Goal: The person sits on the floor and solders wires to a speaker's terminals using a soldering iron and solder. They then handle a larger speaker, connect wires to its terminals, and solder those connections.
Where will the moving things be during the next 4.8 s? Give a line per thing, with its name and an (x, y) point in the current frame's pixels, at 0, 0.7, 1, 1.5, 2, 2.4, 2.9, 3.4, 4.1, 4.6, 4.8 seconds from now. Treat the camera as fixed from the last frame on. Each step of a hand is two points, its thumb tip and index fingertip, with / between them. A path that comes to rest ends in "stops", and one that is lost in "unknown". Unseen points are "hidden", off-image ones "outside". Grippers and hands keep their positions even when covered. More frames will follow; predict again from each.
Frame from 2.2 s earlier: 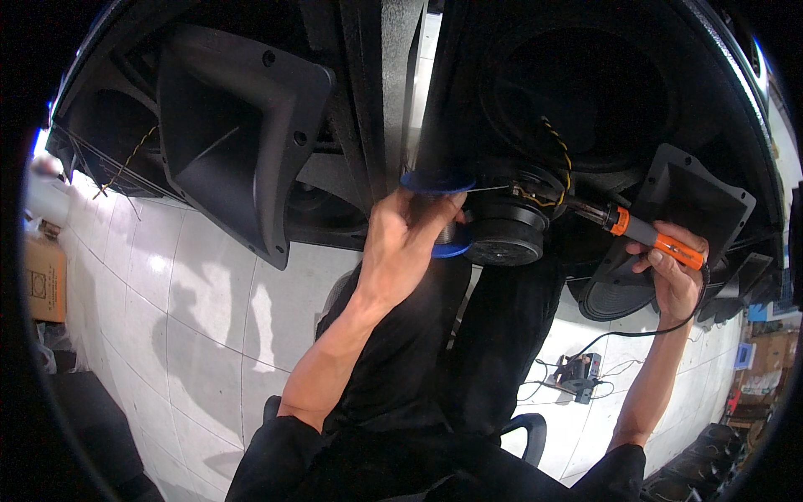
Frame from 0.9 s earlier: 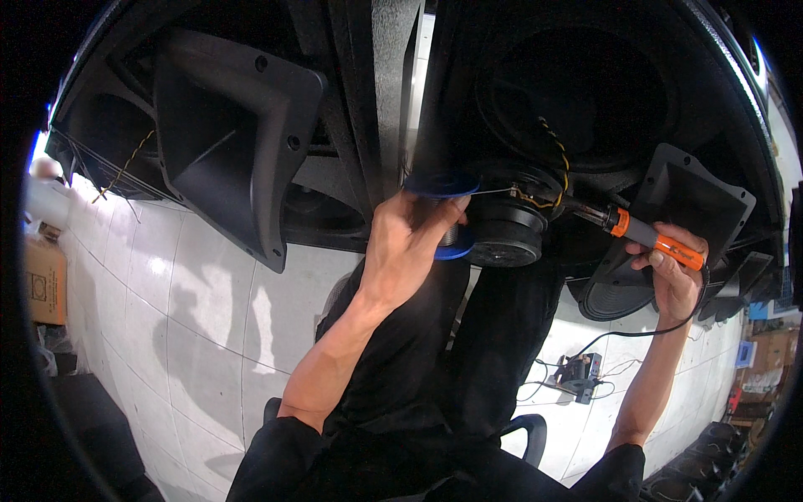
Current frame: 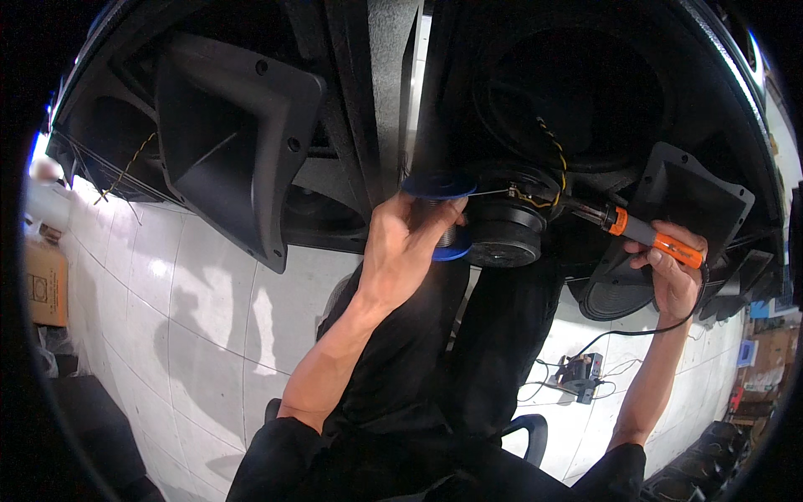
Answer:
blue solder spool: (444, 220) (425, 221) (410, 235) (316, 279) (299, 278) (294, 283) (289, 288) (308, 294) stops
orange-handled soldering iron: (622, 223) (630, 228) (636, 251) (626, 347) (636, 414) (591, 427) (575, 395) stops
small black speaker driver: (504, 220) (504, 220) (504, 220) (504, 220) (504, 220) (504, 220) (504, 220) (504, 220) (509, 216) (503, 223) (524, 252)
left hand: (456, 206)/(455, 200) (440, 206)/(442, 202) (417, 221)/(423, 216) (309, 265)/(318, 257) (282, 258)/(295, 260) (284, 255)/(297, 262) (287, 277)/(299, 279) (302, 282)/(301, 289) (535, 260)/(464, 210) (522, 262)/(455, 198) (516, 285)/(454, 191)
right hand: (651, 255)/(650, 222) (653, 267)/(659, 235) (653, 295)/(662, 263) (635, 386)/(652, 363) (640, 430)/(638, 418) (601, 438)/(597, 434) (582, 405)/(576, 398) (557, 422)/(561, 417) (601, 389)/(606, 379) (570, 387)/(579, 370) (567, 392)/(577, 374)

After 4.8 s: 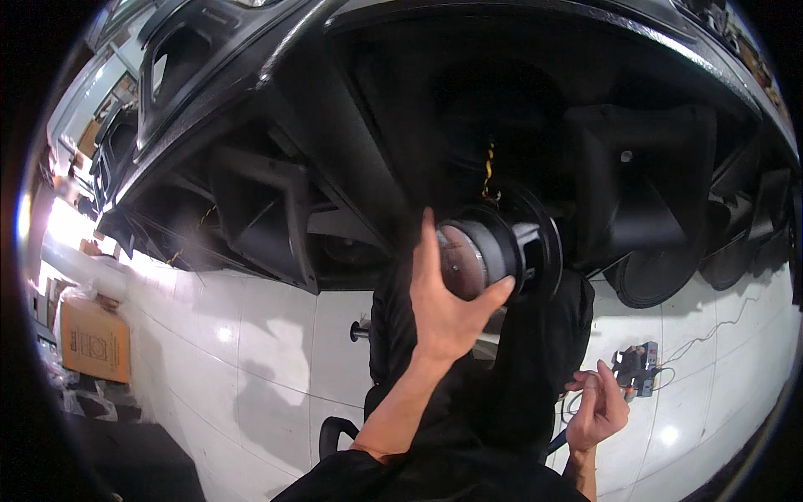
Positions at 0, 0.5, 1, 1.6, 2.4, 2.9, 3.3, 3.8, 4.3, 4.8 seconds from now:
small black speaker driver: (496, 250) (459, 281) (441, 283) (434, 299) hidden hidden hidden hidden hidden hidden
yellow and black twisted wire: (489, 169) (489, 169) (489, 169) (489, 169) (489, 169) (487, 157) (503, 157) (521, 152) (515, 149) (510, 148)
left hand: (502, 280)/(433, 216) (399, 261)/(435, 241) (429, 252)/(476, 232) (421, 264)/(457, 254) unknown
right hand: (593, 379)/(599, 359) (575, 373)/(579, 350) (499, 348)/(518, 318) (509, 245)/(499, 238) (486, 234)/(478, 229) (472, 236)/(466, 235) (472, 243)/(469, 246) (481, 240)/(473, 245) (473, 250)/(470, 253) (474, 243)/(468, 251)

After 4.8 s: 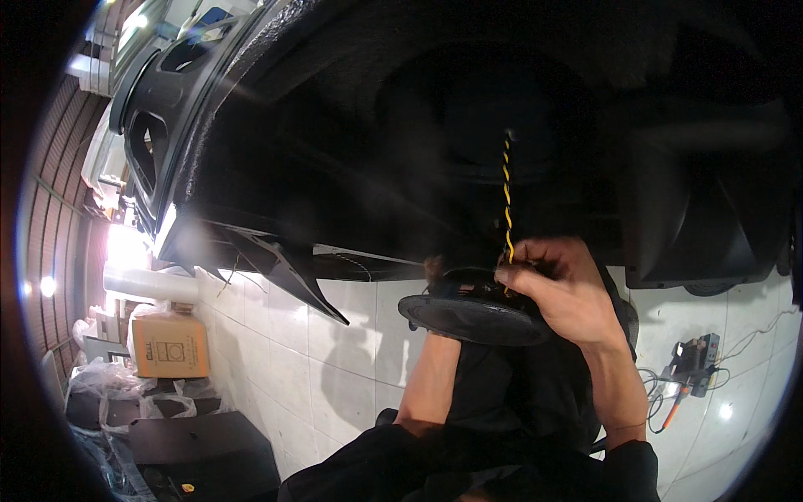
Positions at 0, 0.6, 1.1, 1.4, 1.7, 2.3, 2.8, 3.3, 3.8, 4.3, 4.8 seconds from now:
small black speaker driver: hidden (479, 306) (497, 309) (488, 290) (468, 293) (480, 302) (494, 302) (489, 300) (492, 282) (461, 252) (482, 223)
yellow and black twisted wire: (507, 203) (490, 204) (474, 211) (474, 211) (474, 211) (464, 196) (471, 182) (471, 230) (498, 222) (534, 146) (534, 146)
right hand: (500, 275)/(499, 276) (502, 274)/(496, 268) (560, 317)/(568, 278) (548, 316)/(530, 295) (549, 312)/(539, 284) (519, 275)/(498, 262) (530, 260)/(513, 252) (517, 245)/(528, 233) (539, 245)/(540, 246) (532, 307)/(518, 274) (525, 258)/(506, 239)

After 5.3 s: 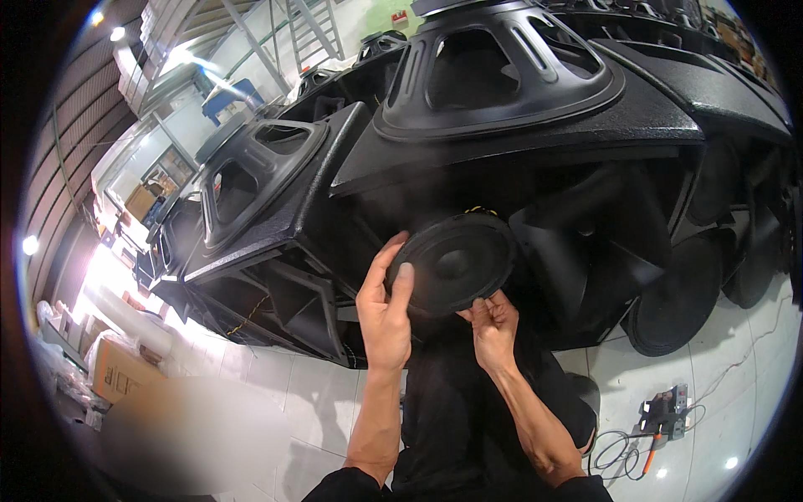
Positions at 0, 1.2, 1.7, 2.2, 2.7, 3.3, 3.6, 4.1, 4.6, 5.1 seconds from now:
small black speaker driver: (452, 264) (477, 234) (451, 249) stops
large woofer with silver magnet: (492, 68) (492, 68) (492, 68) (492, 68) (500, 62) (477, 321) (503, 445) stops
left hand: (404, 262)/(406, 241) (476, 274)/(450, 208) (464, 283)/(436, 235) (404, 41)/(402, 57) (431, 31)/(421, 66) (366, 255)/(366, 304) outside (455, 482)/(429, 480) (454, 480)/(425, 481) (450, 467)/(423, 471)
right hand: (476, 295)/(467, 283) (483, 309)/(480, 321) (581, 321)/(575, 324) (557, 1)/(587, 24) (537, 3)/(563, 31) (751, 155)/(728, 209) outside/(640, 474) (590, 475)/(590, 490) (578, 486)/(565, 488) (589, 486)/outside

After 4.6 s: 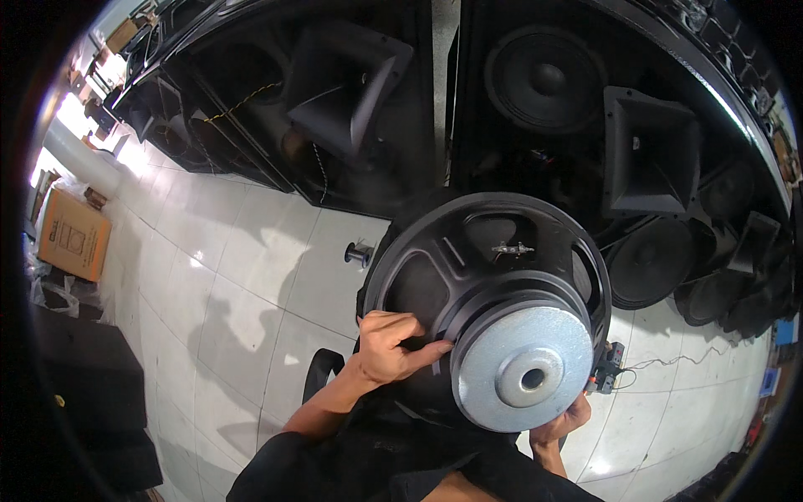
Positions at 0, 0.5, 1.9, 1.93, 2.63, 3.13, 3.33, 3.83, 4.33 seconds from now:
large woofer with silver magnet: (496, 320) (504, 315) (502, 312) (507, 308) (483, 328) stops
left hand: (449, 345)/(413, 341) (458, 323)/(419, 325) (405, 282)/(415, 303) (407, 282)/(413, 302) (362, 283)/(389, 288) (366, 281)/(389, 289) (366, 280)/(391, 286) (364, 280)/(391, 286) (362, 286)/(385, 291)
right hand: (570, 383)/(546, 385) (582, 385)/(553, 403) (575, 326)/(582, 310) (581, 330)/(587, 315) (600, 358)/(580, 338) stops

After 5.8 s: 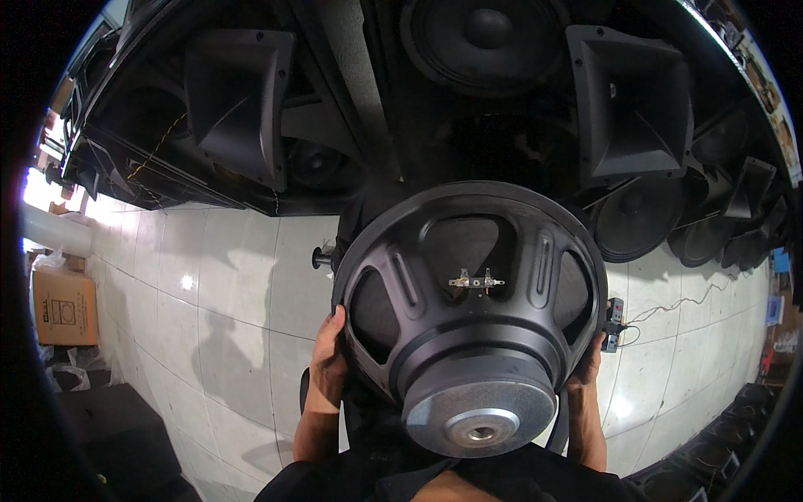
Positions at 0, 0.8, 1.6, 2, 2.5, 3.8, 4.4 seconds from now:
large woofer with silver magnet: (472, 320) (470, 315) (485, 309) (475, 318) (475, 318) (472, 332) outside
left hand: (334, 303)/(361, 299) (391, 391)/(402, 377) (399, 398)/(422, 365) (399, 382)/(407, 373) (400, 384)/(406, 379) (370, 367)/(381, 353) (261, 269)/(262, 213)
right hand: (602, 333)/(574, 313) (510, 178)/(526, 180) (495, 187)/(514, 186) (483, 197)/(500, 193) (480, 197)/(498, 198) (538, 205)/(543, 207) outside

